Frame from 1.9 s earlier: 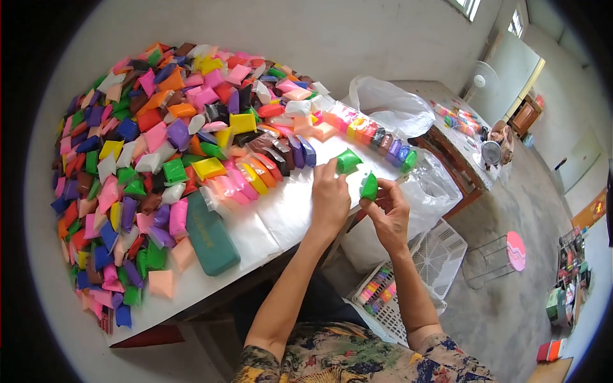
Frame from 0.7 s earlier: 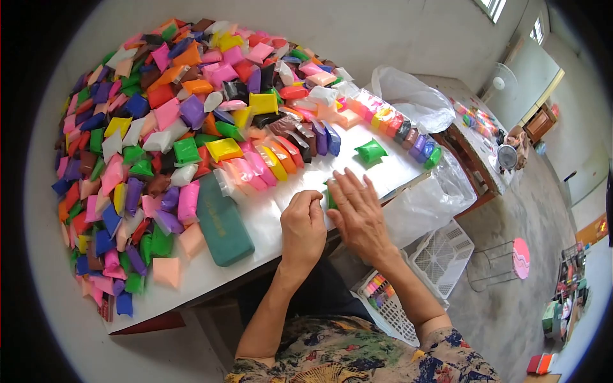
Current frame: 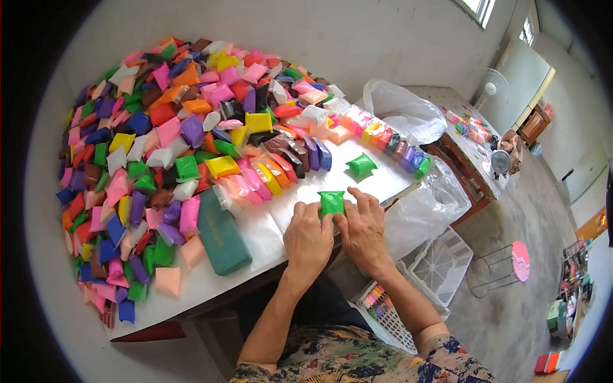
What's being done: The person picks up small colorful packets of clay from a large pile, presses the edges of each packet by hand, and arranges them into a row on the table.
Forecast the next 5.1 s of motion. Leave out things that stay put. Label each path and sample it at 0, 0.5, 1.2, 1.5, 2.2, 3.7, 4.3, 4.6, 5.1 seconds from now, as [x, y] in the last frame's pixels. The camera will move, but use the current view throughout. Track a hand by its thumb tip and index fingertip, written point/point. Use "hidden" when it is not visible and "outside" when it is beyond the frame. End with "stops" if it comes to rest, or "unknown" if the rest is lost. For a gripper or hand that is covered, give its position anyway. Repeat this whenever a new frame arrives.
green clay packet: [331, 203] [328, 201] [328, 206] [326, 209] [340, 195] [327, 143] stops
green clay packet: [361, 166] [361, 166] [361, 166] [361, 166] [361, 166] [361, 166] [361, 166] [358, 168] [336, 126]
left hand: [327, 215]/[317, 210] [319, 214]/[313, 205] [322, 227]/[319, 226] [322, 231]/[320, 231] [327, 224]/[327, 209] [324, 229]/[322, 220] stops
right hand: [337, 216]/[346, 199] [334, 209]/[340, 200] [341, 223]/[345, 220] [345, 224]/[347, 222] [345, 195]/[337, 197] [329, 165]/[330, 133] [342, 164]/[349, 137] [352, 177]/[360, 155] [340, 134]/[335, 113]

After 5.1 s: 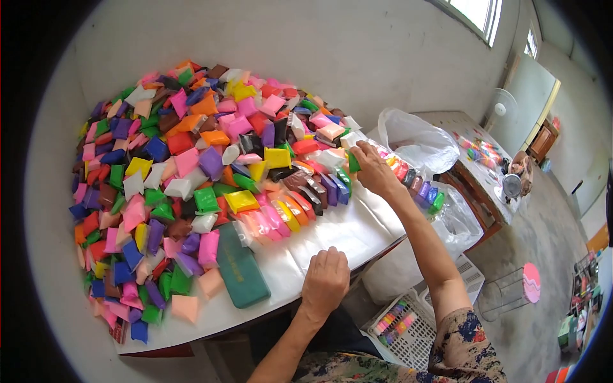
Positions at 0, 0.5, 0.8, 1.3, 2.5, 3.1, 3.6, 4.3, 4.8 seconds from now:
right hand: [357, 169]/[353, 148] [359, 164]/[357, 151] [364, 169]/[365, 155] unknown

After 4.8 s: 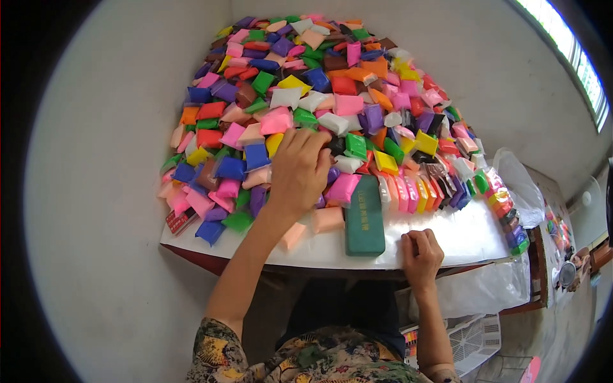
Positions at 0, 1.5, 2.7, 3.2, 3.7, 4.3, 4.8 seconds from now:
white clay packet: [333, 123] [438, 249] hidden [436, 249] [444, 250] [443, 244] [445, 244]
left hand: [323, 151]/[327, 139] [435, 238]/[435, 229] [436, 228]/[429, 228] [437, 227]/[430, 226] [432, 263]/[431, 256] [430, 258]/[430, 255] [428, 257]/[432, 254]
right hand: [405, 237]/[410, 238] [447, 233]/[446, 233] [426, 260]/[438, 238] [430, 263]/[444, 239] [447, 266]/[453, 261] [445, 261]/[450, 260] [450, 262]/[457, 257]

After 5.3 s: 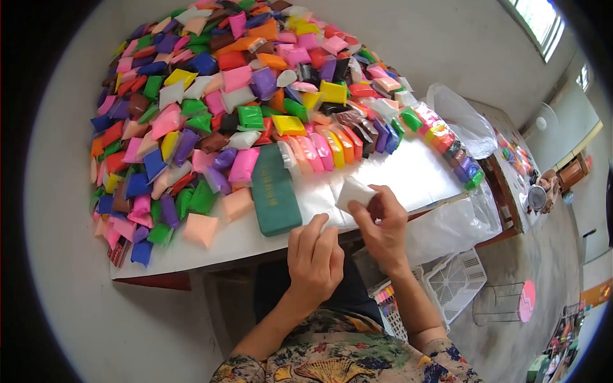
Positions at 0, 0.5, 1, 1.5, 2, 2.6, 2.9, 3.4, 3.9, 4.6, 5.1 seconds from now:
white clay packet: [354, 195] [298, 187] stops
peach clay packet: [213, 84] [213, 84] [213, 84] [213, 84] [213, 84] [247, 102] [276, 119] [351, 167] [392, 202] [363, 191] [371, 193]
left hand: [330, 237]/[335, 228] [294, 242]/[294, 237] [277, 243]/[277, 236] [249, 226]/[245, 213] [221, 165]/[218, 155] [219, 84]/[218, 78] [216, 77]/[212, 67] [353, 186]/[348, 130] [380, 208]/[398, 178] [355, 221]/[366, 207] [356, 218]/[361, 205]
right hand: [350, 204]/[362, 192] [308, 202]/[310, 182] [308, 200]/[309, 184] [326, 210]/[326, 193] [327, 214]/[324, 201] [326, 215]/[320, 201] [327, 216]/[320, 201] [362, 201]/[348, 190] [388, 210]/[394, 202] [367, 211]/[371, 183] [379, 205]/[381, 173]

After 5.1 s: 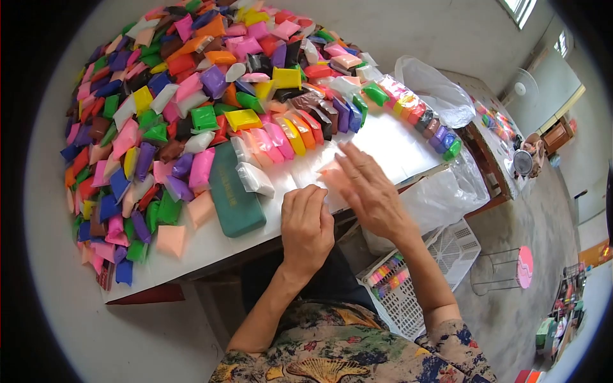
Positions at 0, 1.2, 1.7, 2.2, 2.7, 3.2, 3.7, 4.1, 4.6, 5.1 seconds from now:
peach clay packet: [333, 177] [332, 184] [338, 196] [333, 219] [331, 197] [272, 172] stops
left hand: [322, 206]/[324, 191] [326, 206]/[326, 201] [325, 219]/[324, 214] [327, 230]/[324, 229] [314, 225]/[308, 222] [270, 245]/[273, 236] [238, 250]/[240, 242] [213, 239]/[213, 231] [170, 171]/[172, 159] [157, 107]/[157, 94]
right hand: [344, 189]/[341, 154] [351, 201]/[353, 198] [353, 212]/[357, 213] [355, 222]/[354, 196] [315, 218]/[329, 184] [281, 192]/[274, 159] [276, 184]/[283, 172] [280, 189]/[285, 175] [302, 188]/[304, 183] [302, 188]/[304, 184]

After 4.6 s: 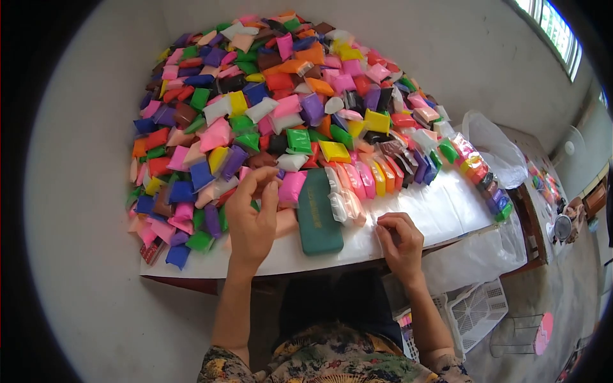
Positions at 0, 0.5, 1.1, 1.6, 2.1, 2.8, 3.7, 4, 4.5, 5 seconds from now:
pink clay packet: [285, 107] [285, 107] [294, 94] [431, 229] [412, 230] hidden [413, 225] stops
left hand: [273, 184]/[275, 173] [260, 118]/[261, 106] [291, 107]/[285, 84] [416, 238]/[432, 211] [395, 236]/[413, 211] [386, 249]/[401, 234] [406, 243]/[404, 239] [404, 242]/[405, 238] stops
right hand: [380, 226]/[382, 222] [380, 226]/[382, 223] [376, 226]/[380, 223] [455, 219]/[439, 205] [414, 241]/[413, 216] [396, 247]/[400, 219] [421, 242]/[429, 236] [421, 242]/[427, 238] [435, 244]/[440, 238] [419, 242]/[423, 240]

